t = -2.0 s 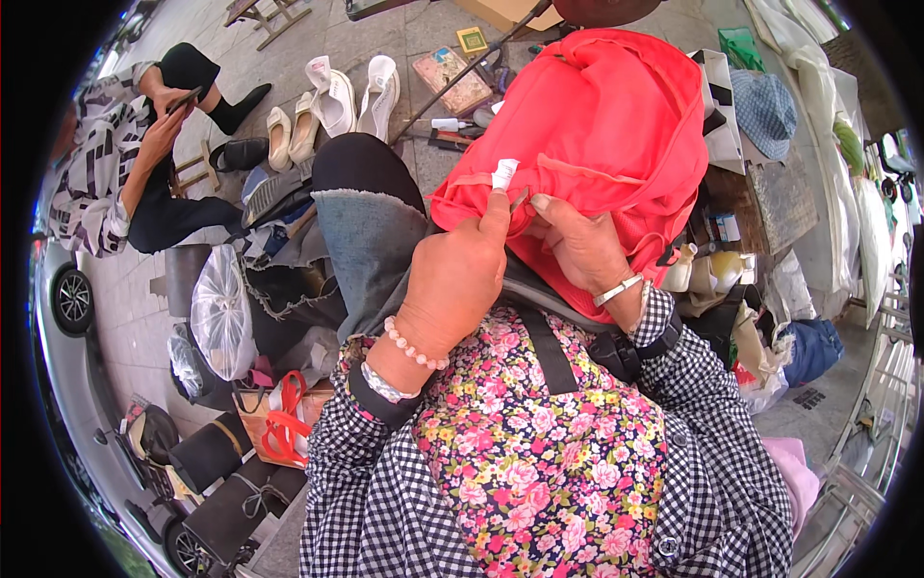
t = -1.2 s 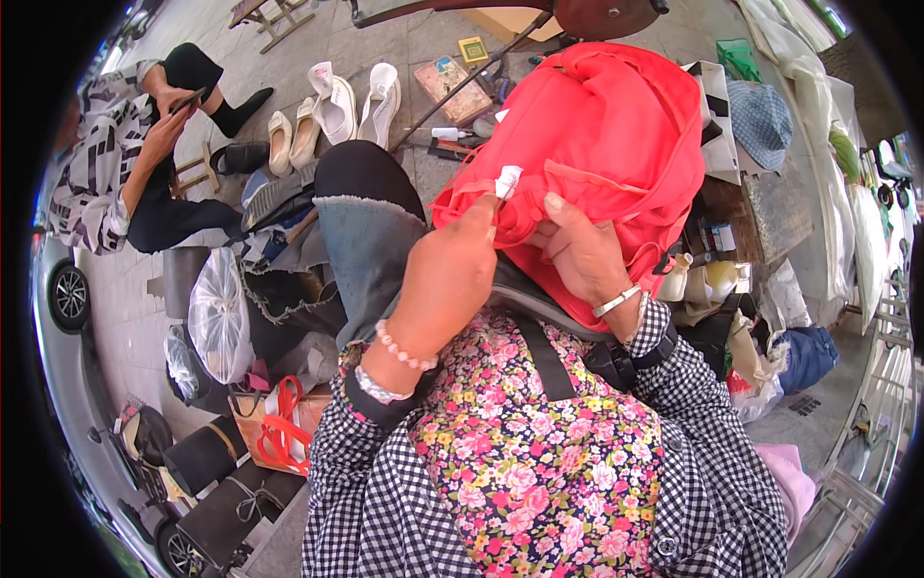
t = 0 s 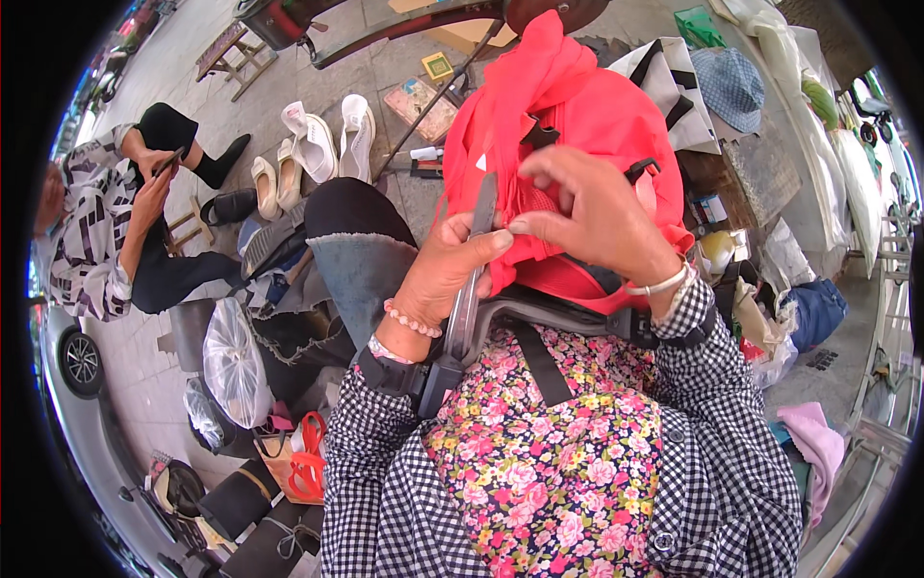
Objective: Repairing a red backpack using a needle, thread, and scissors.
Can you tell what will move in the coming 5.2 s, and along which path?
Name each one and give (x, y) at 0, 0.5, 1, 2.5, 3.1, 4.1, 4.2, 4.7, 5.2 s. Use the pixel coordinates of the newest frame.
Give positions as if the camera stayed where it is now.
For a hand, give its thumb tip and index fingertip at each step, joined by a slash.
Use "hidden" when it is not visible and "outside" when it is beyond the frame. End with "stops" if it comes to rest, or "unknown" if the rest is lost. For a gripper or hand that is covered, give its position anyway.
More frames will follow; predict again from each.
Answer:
metal utility knife: (471, 267) (405, 276) (471, 209) (478, 211) (413, 187) (417, 254) (417, 252) (404, 263) (407, 277)
left hand: (511, 237)/(511, 224) (425, 260)/(427, 223) (505, 216)/(493, 196) (518, 209)/(507, 198) (408, 174)/(428, 177) (462, 234)/(447, 237) (462, 233)/(447, 235) (456, 245)/(453, 238) (451, 253)/(453, 242)
right hand: (534, 208)/(538, 172) (556, 205)/(560, 180) (564, 212)/(566, 208) (546, 226)/(546, 215) (534, 207)/(532, 206) (522, 207)/(517, 211) (521, 207)/(517, 212) (516, 215)/(511, 224) (511, 218)/(510, 227)

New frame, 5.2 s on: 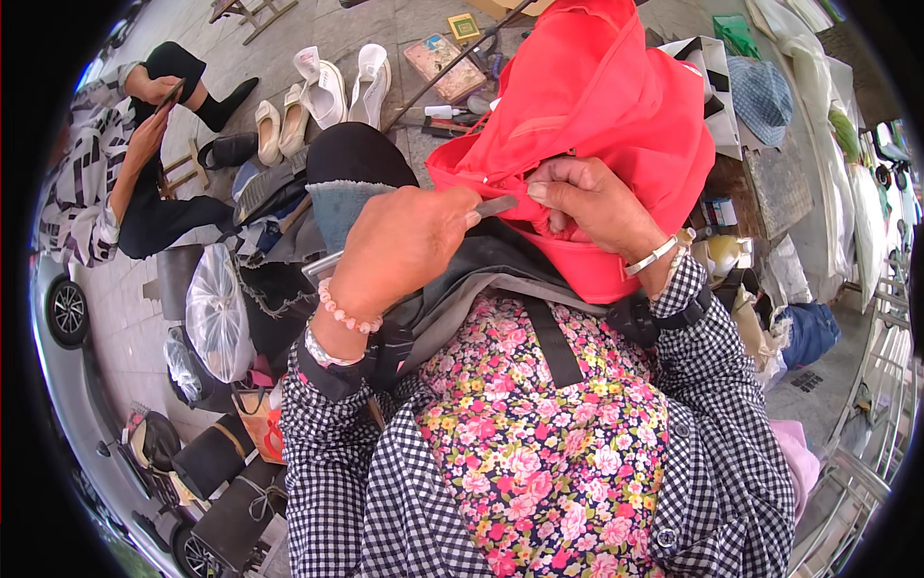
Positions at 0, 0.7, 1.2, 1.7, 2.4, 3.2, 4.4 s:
metal utility knife: (416, 236) (470, 173) (463, 183) (467, 180) (478, 190) (451, 214) (483, 220)
left hand: (467, 214)/(469, 204) (515, 181)/(505, 161) (516, 191)/(504, 172) (514, 189)/(501, 170) (524, 191)/(503, 201) (494, 206)/(489, 201) (530, 179)/(536, 195)
right hand: (533, 186)/(530, 195) (543, 193)/(533, 186) (542, 203)/(553, 190) (544, 206)/(548, 206) (538, 203)/(539, 203) (551, 186)/(553, 186) (553, 217)/(559, 202)

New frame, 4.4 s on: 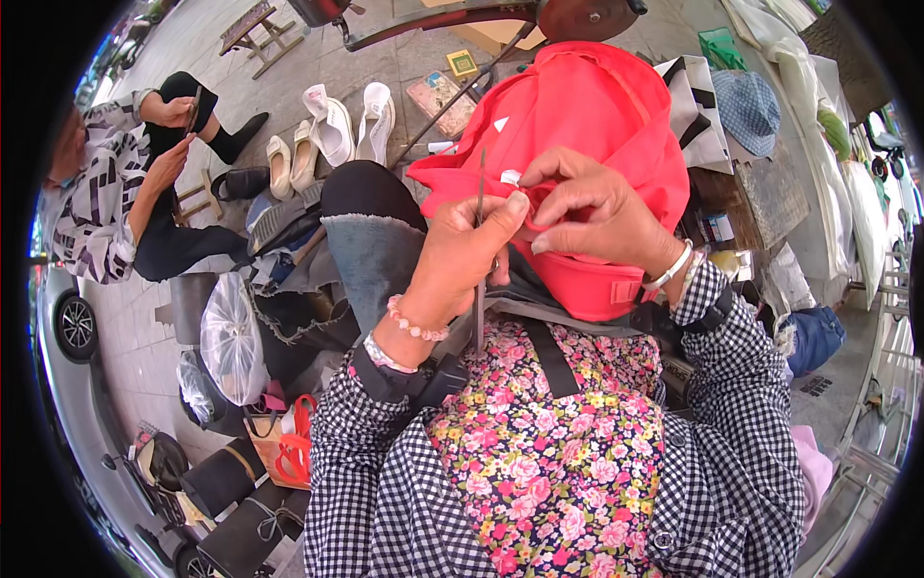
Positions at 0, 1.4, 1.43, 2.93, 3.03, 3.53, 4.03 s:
red backpack: (577, 156) (577, 175) (576, 175) (569, 170) stops
metal utility knife: (481, 249) (382, 258) (379, 255) (463, 268) (467, 273) (453, 255) (487, 266)
left hand: (522, 208)/(528, 223) (396, 195)/(400, 192) (389, 191)/(391, 187) (479, 238)/(490, 230) (481, 240)/(490, 234) (487, 253)/(499, 243) (517, 246)/(517, 229)
right hand: (543, 242)/(548, 228) (589, 130)/(585, 120) (592, 129)/(589, 120) (551, 234)/(554, 205) (546, 234)/(548, 206) (538, 250)/(523, 250) (531, 251)/(524, 249)

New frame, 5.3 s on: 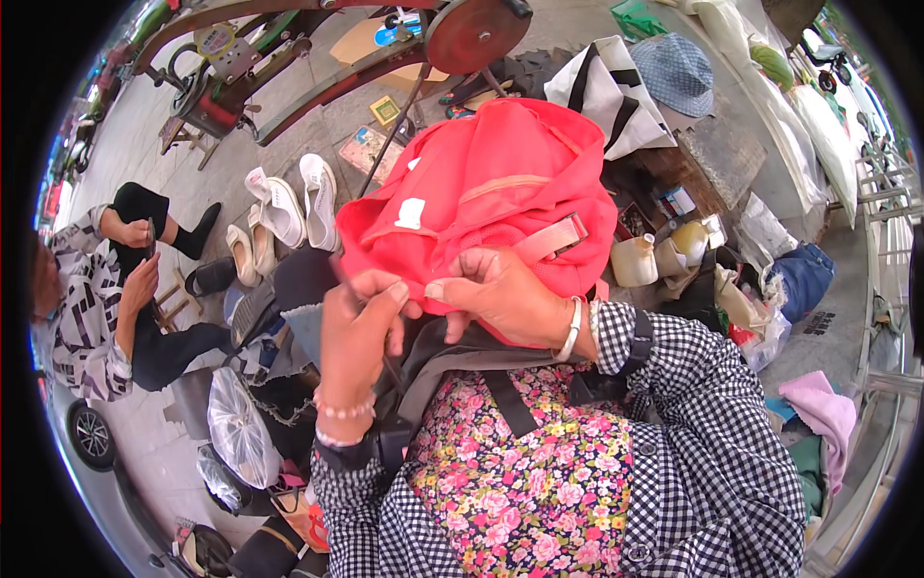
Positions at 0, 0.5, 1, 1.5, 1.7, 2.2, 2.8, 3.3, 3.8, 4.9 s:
metal utility knife: (368, 325) (381, 327) (380, 330) (402, 354) (407, 355) (399, 340) (400, 338) (398, 333) (396, 334) (391, 298)
left hand: (399, 287)/(407, 295) (407, 289)/(407, 296) (391, 284)/(391, 280) (421, 352)/(413, 334) (431, 350)/(425, 337) (412, 332)/(415, 322) (414, 332)/(409, 323) (414, 323)/(425, 332) (410, 325)/(410, 323) (415, 279)/(412, 277)

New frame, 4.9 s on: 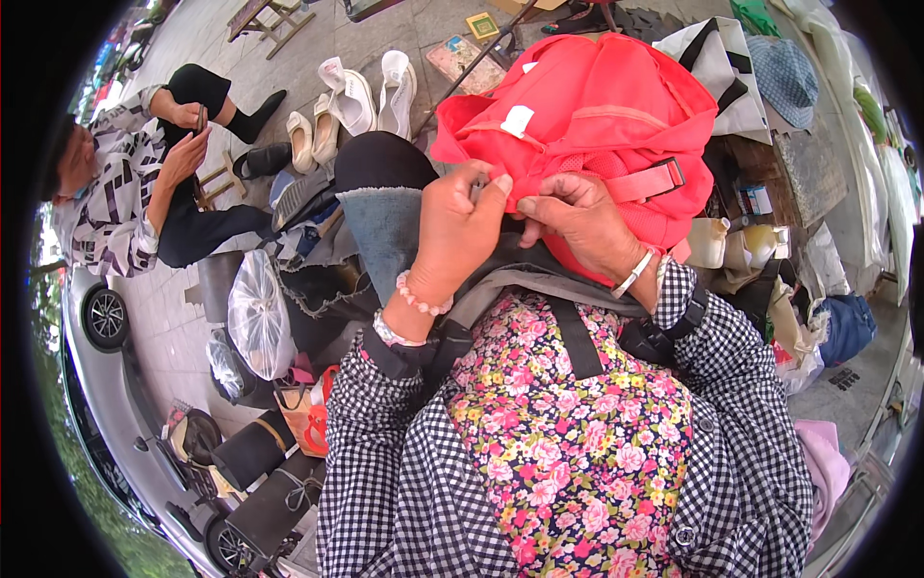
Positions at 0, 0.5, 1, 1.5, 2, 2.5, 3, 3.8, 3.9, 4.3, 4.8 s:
red backpack: (586, 139) (585, 136) (581, 134) (549, 139) (568, 142) (564, 143) (570, 133) (583, 141) stops
metal utility knife: (475, 197) (455, 190) (443, 197) (412, 187) (375, 227) (406, 230) (480, 150) (395, 180) (401, 220) (422, 248) (398, 255)
left hand: (507, 183)/(503, 181) (491, 178)/(491, 190) (491, 190)/(486, 191) (451, 169)/(442, 175) (379, 217)/(399, 206) (429, 226)/(422, 211) (513, 158)/(512, 141) (411, 184)/(418, 186) (416, 220)/(411, 211) (429, 256)/(427, 228) (418, 249)/(417, 220)
right hand: (529, 200)/(522, 202) (533, 192)/(528, 208) (522, 175)/(518, 206) (472, 189)/(466, 202) (508, 158)/(518, 185) (627, 108)/(616, 81) (610, 151)/(601, 136) (514, 201)/(507, 196) (511, 192)/(504, 195) (500, 182)/(493, 191) (489, 179)/(486, 188)

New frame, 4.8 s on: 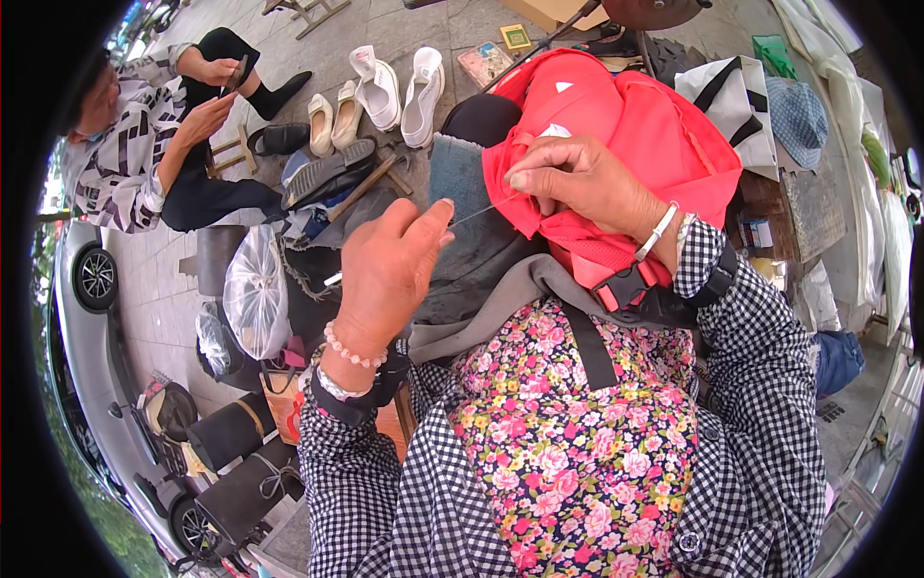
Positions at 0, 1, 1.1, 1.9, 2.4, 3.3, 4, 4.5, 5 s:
red backpack: (614, 159) (611, 157) (611, 158) (610, 158) (611, 156) (610, 156) (613, 158) (603, 165) (595, 155)
metal utility knife: (419, 241) (429, 233) (429, 234) (424, 225) (413, 214) hidden (391, 205) (469, 187) (462, 186)
left hand: (439, 239)/(443, 209) (441, 239)/(462, 206) (441, 238)/(461, 206) (434, 227)/(454, 200) (419, 217)/(441, 192) unknown
right hand: (519, 178)/(513, 187) (510, 172)/(506, 182) (509, 172)/(505, 182) (511, 147)/(512, 161) (516, 140)/(517, 157) (516, 136)/(519, 156) (530, 126)/(529, 146) (533, 115)/(537, 130) (535, 200)/(508, 154)

